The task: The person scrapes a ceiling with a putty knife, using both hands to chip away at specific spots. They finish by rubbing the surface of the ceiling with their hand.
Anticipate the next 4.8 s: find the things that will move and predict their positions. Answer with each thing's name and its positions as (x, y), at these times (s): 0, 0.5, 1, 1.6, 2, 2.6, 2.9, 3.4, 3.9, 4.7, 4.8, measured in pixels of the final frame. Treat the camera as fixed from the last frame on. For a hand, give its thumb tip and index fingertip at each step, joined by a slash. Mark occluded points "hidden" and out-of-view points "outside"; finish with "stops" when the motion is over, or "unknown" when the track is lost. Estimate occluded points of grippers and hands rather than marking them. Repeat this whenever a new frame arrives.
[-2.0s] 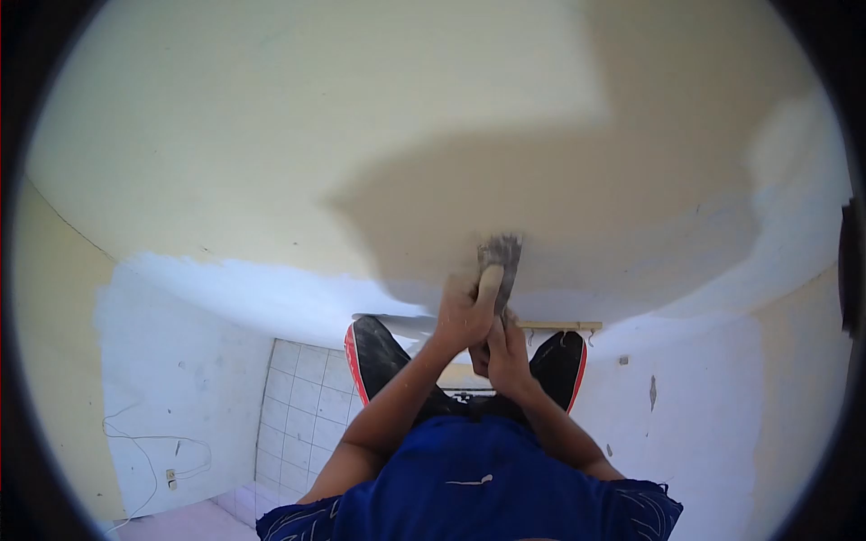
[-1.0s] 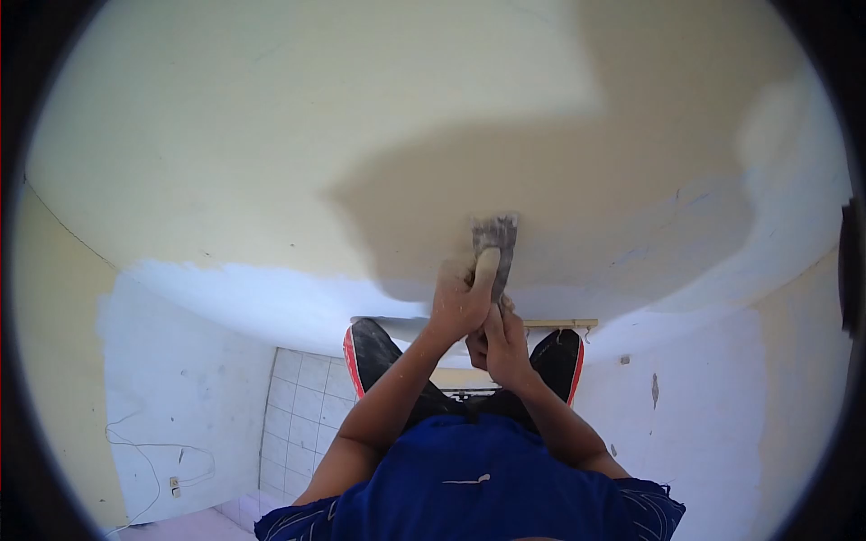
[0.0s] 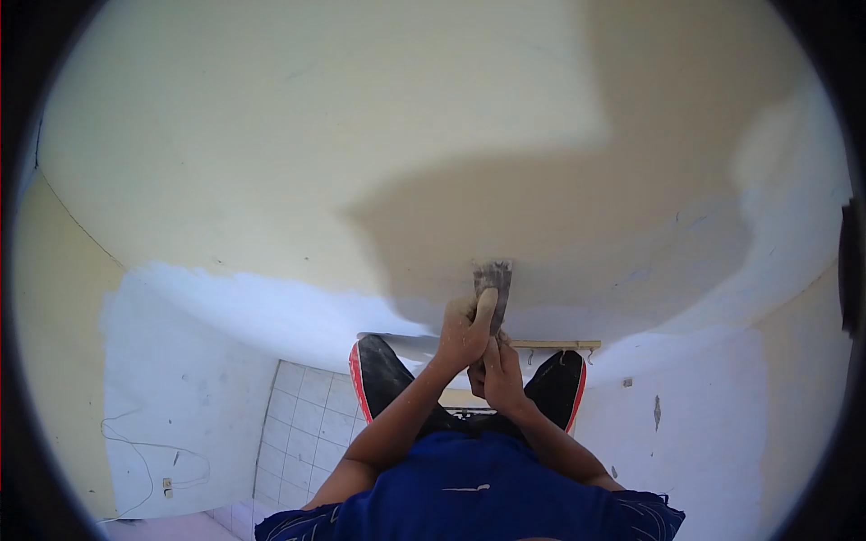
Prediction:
metal putty knife: (495, 318) (494, 319) (492, 310) (486, 290) (482, 298) (476, 297) (478, 303) (474, 297) (470, 294) (469, 315) (460, 297)
left hand: (491, 290)/(488, 318) (491, 293)/(488, 319) (486, 285)/(485, 312) (479, 264)/(480, 295) (476, 271)/(482, 302) (467, 268)/(475, 300) (468, 275)/(474, 306) (467, 268)/(472, 302) (461, 266)/(468, 300) (459, 288)/(465, 315) (451, 267)/(460, 301)
right hand: (487, 335)/(477, 355) (485, 337)/(475, 353) (488, 332)/(476, 349) (479, 316)/(466, 339) (476, 323)/(464, 338) (471, 321)/(461, 345) (474, 321)/(461, 341) (472, 317)/(458, 339) (469, 316)/(456, 338) (463, 334)/(457, 346) (458, 319)/(451, 333)

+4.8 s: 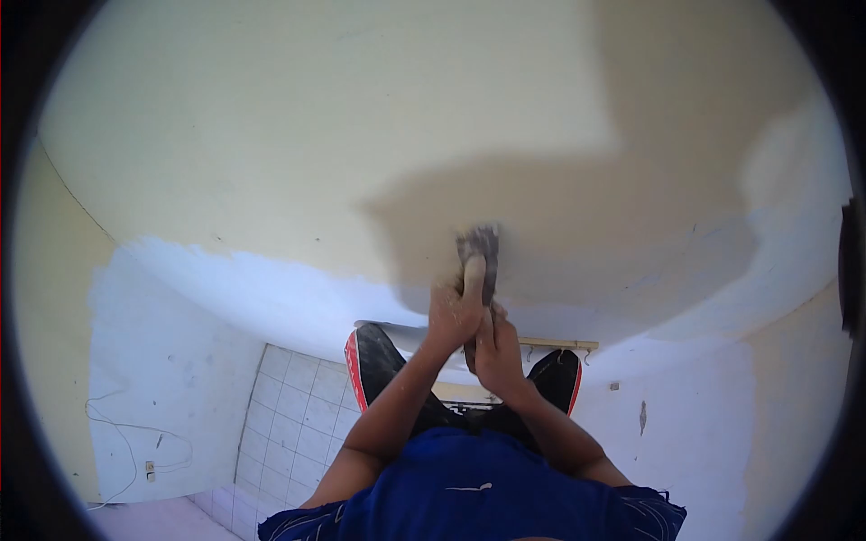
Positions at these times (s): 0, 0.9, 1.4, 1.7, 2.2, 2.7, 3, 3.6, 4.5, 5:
metal putty knife: (486, 288) (483, 299) (484, 295) (484, 314) (486, 310) (495, 300) (494, 300) (488, 313) (479, 307) (476, 309)
left hand: (481, 258)/(486, 293) (477, 270)/(475, 301) (475, 270)/(475, 299) (476, 283)/(477, 311) (477, 278)/(479, 306) (488, 271)/(489, 299) (486, 275)/(484, 301) (481, 283)/(483, 309) (472, 280)/(474, 307) (467, 282)/(473, 311)
right hand: (481, 310)/(471, 324) (474, 318)/(463, 335) (475, 322)/(467, 334) (476, 330)/(462, 345) (479, 328)/(464, 356) (484, 321)/(468, 343) (485, 325)/(468, 344) (479, 333)/(466, 351) (467, 334)/(459, 352) (466, 333)/(456, 348)

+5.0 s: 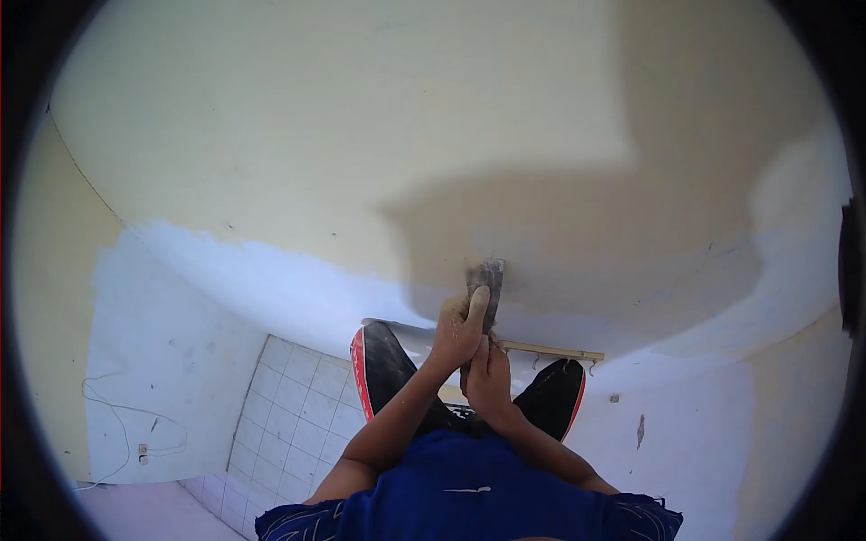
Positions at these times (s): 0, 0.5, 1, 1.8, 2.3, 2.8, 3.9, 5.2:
metal putty knife: (490, 315) (490, 311) (487, 317) (471, 288) (484, 303) (486, 313) stops
left hand: (483, 288)/(486, 316) (484, 279)/(483, 303) (480, 290)/(482, 316) (463, 248)/(475, 284) (476, 270)/(483, 303) (478, 284)/(484, 312) (472, 293)/(476, 320) (472, 280)/(482, 309)
right hand: (478, 338)/(466, 352) (485, 328)/(471, 339) (478, 336)/(465, 355) (470, 314)/(459, 328) (484, 320)/(471, 337) (479, 332)/(465, 355) (479, 337)/(466, 353) (482, 327)/(472, 330)

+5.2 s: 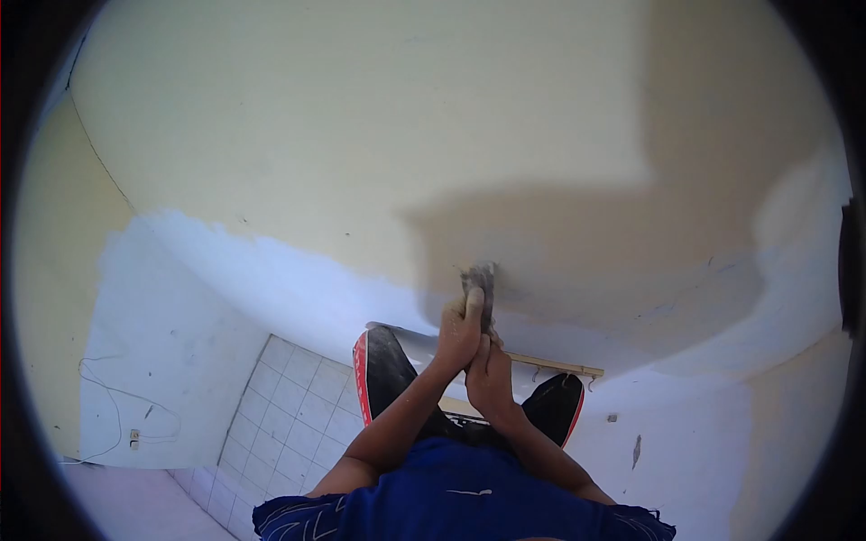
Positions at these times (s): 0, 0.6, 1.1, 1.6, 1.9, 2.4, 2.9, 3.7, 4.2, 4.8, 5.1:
metal putty knife: (486, 318) (493, 360) (519, 378) (523, 351) (523, 339) (523, 330) (526, 326) (525, 328) (532, 325) (548, 318) (541, 329)
left hand: (477, 286)/(485, 315) (487, 339)/(490, 337) (479, 385)/(464, 380) (511, 340)/(521, 345) (509, 318)/(522, 333) (515, 301)/(517, 325) (516, 296)/(516, 325) (523, 299)/(513, 325) (534, 299)/(518, 319) (550, 291)/(536, 310) (542, 299)/(527, 323)
right hand: (484, 332)/(474, 335) (502, 378)/(497, 403) (541, 389)/(530, 414) (520, 380)/(524, 371) (520, 366)/(523, 353) (510, 357)/(511, 349) (516, 347)/(515, 351) (511, 353)/(503, 355) (515, 345)/(510, 350) (529, 341)/(523, 346) (526, 349)/(521, 355)

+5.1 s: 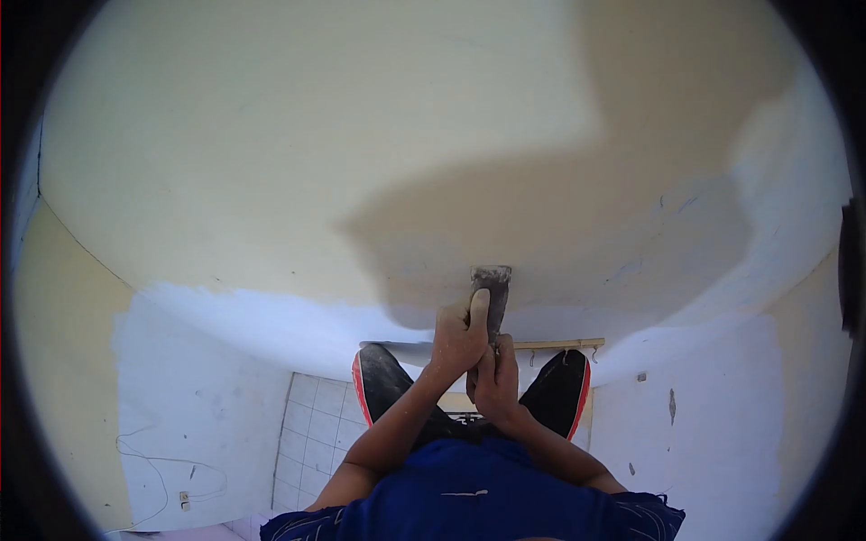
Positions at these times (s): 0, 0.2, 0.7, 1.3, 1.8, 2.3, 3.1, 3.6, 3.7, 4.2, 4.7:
metal putty knife: (494, 321) (497, 306) (498, 298) (495, 310) (493, 319) (492, 315) (486, 302) (484, 304) (482, 314) (479, 306) (473, 302)
left hand: (484, 290)/(478, 317) (483, 274)/(482, 306) (485, 265)/(485, 293) (479, 282)/(478, 309) (479, 288)/(478, 314) (478, 284)/(476, 308) (471, 270)/(472, 295) (467, 276)/(467, 299) (465, 283)/(465, 308) (463, 274)/(460, 305) (456, 263)/(456, 297)
right hand: (483, 344)/(482, 350) (488, 336)/(487, 344) (488, 329)/(489, 339) (482, 342)/(486, 348) (483, 340)/(485, 349) (481, 343)/(482, 349) (475, 331)/(476, 335) (472, 336)/(475, 339) (471, 341)/(474, 346) (468, 337)/(471, 342) (462, 335)/(467, 337)

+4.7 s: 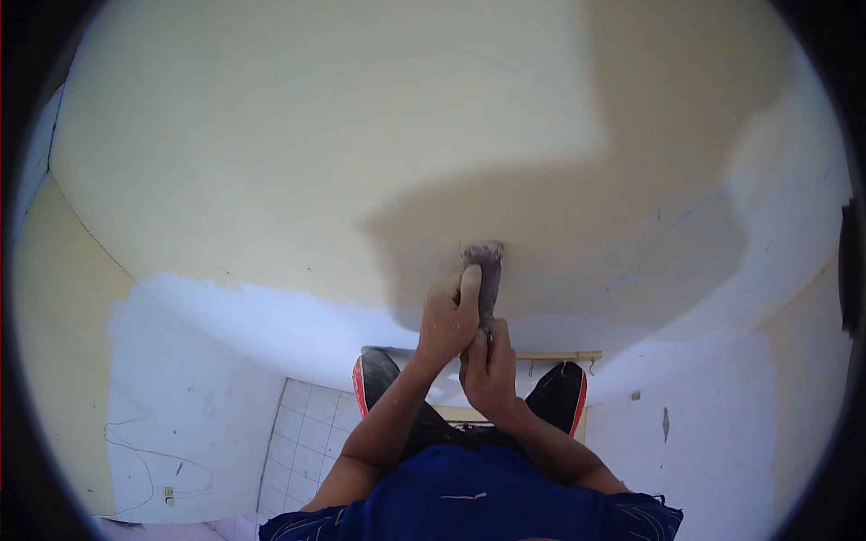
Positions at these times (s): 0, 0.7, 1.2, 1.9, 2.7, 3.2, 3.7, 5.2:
metal putty knife: (486, 303) (493, 292) (498, 300) (506, 290) (508, 303) (511, 308) (515, 306) (517, 298)
left hand: (472, 265)/(469, 297) (480, 259)/(477, 291) (488, 267)/(480, 298) (497, 256)/(489, 286) (501, 271)/(492, 296) (504, 279)/(495, 303) (509, 276)/(499, 297) (510, 264)/(501, 291)
right hand: (473, 333)/(477, 337) (481, 326)/(482, 331) (485, 330)/(485, 337) (491, 320)/(490, 330) (494, 331)/(493, 339) (496, 335)/(494, 341) (502, 330)/(498, 337) (501, 327)/(499, 333)

